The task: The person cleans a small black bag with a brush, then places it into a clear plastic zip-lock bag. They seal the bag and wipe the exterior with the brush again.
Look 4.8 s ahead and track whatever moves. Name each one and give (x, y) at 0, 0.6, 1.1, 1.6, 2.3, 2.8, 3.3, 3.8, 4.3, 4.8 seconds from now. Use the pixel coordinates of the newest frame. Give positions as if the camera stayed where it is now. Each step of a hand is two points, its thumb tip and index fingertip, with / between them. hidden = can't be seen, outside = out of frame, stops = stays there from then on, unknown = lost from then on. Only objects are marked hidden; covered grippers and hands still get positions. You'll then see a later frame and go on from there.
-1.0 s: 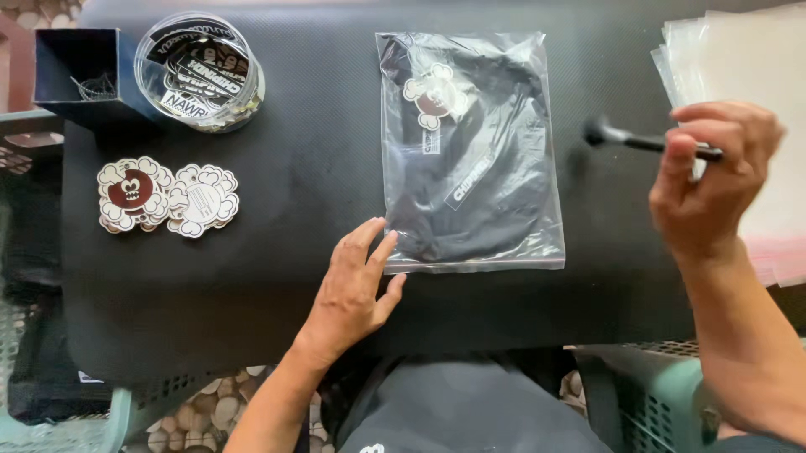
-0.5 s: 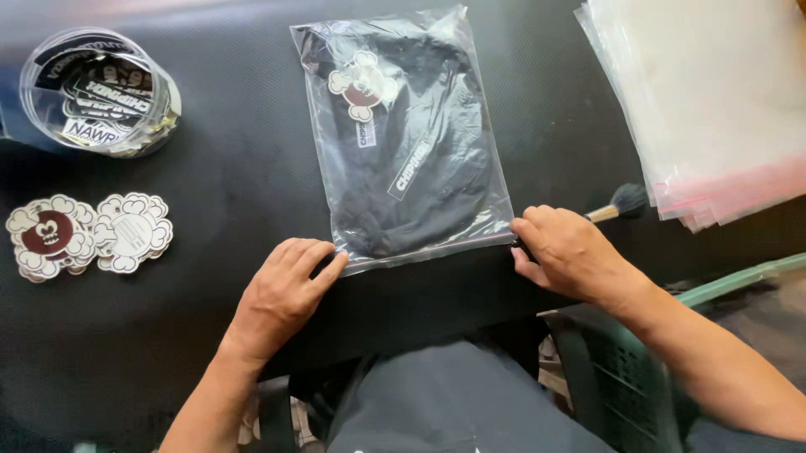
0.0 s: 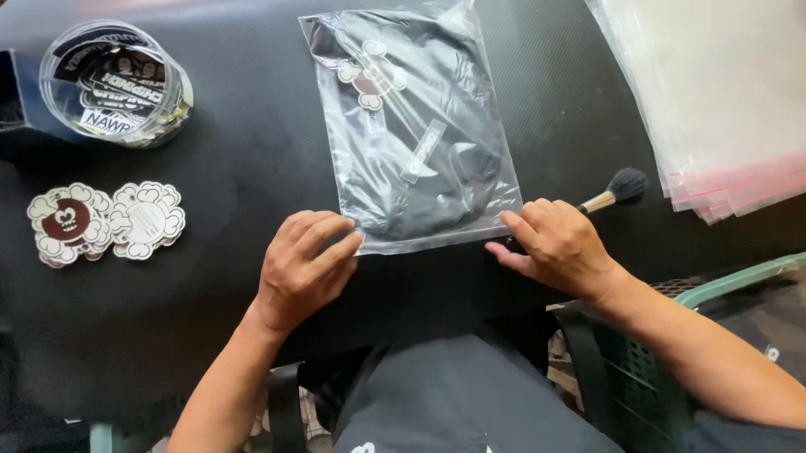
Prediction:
clear zip-lock bag containing a black pouch: (413, 130) (454, 118) (409, 162) (391, 169) stops
black makeup brush: (582, 209) (729, 143) outside (525, 42) (404, 32) (457, 17) (526, 168) (511, 71) (312, 99) (432, 190)
left hand: (354, 243)/(365, 236) (270, 169)/(266, 163) (258, 49)/(266, 69) (292, 155)/(288, 154) (344, 299)/(329, 272) (342, 299)/(328, 268) stops
right hand: (494, 237)/(505, 215) (672, 103)/(656, 86) (479, 8)/(487, 11) outside (410, 15)/(414, 37) (455, 23)/(452, 25) (555, 124)/(540, 144) (520, 54)/(516, 60) (308, 96)/(312, 103) (450, 163)/(439, 175)

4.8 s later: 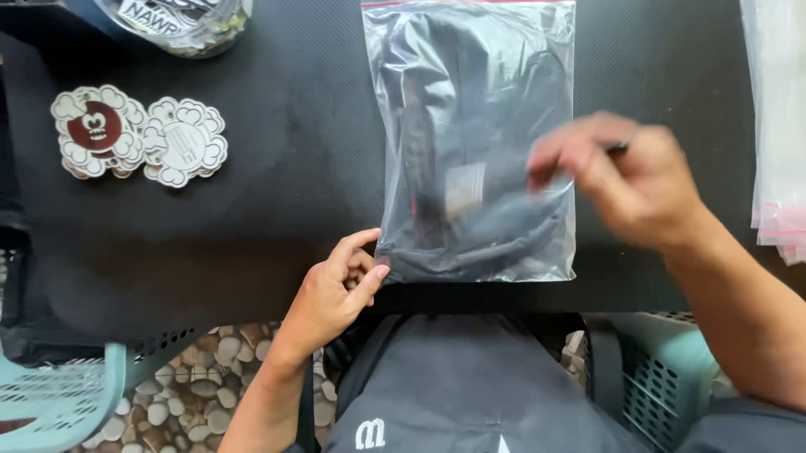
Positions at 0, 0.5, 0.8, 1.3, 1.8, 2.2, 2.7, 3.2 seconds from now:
black makeup brush: (519, 175) (657, 160) (646, 190) (486, 197) (457, 110) (309, 135) (291, 132) (291, 132)
left hand: (382, 271)/(381, 235) (382, 275)/(380, 240) (383, 277)/(382, 241) (384, 282)/(383, 249) (375, 278)/(373, 246) (318, 261)/(310, 220) (339, 242)/(323, 209) (447, 219)/(431, 184)
right hand: (567, 154)/(542, 163) (706, 159)/(667, 170) (699, 184)/(661, 186) (537, 173)/(516, 173) (455, 183)/(437, 166) (327, 214)/(289, 181) (469, 170)/(471, 122) (568, 131)/(577, 118)

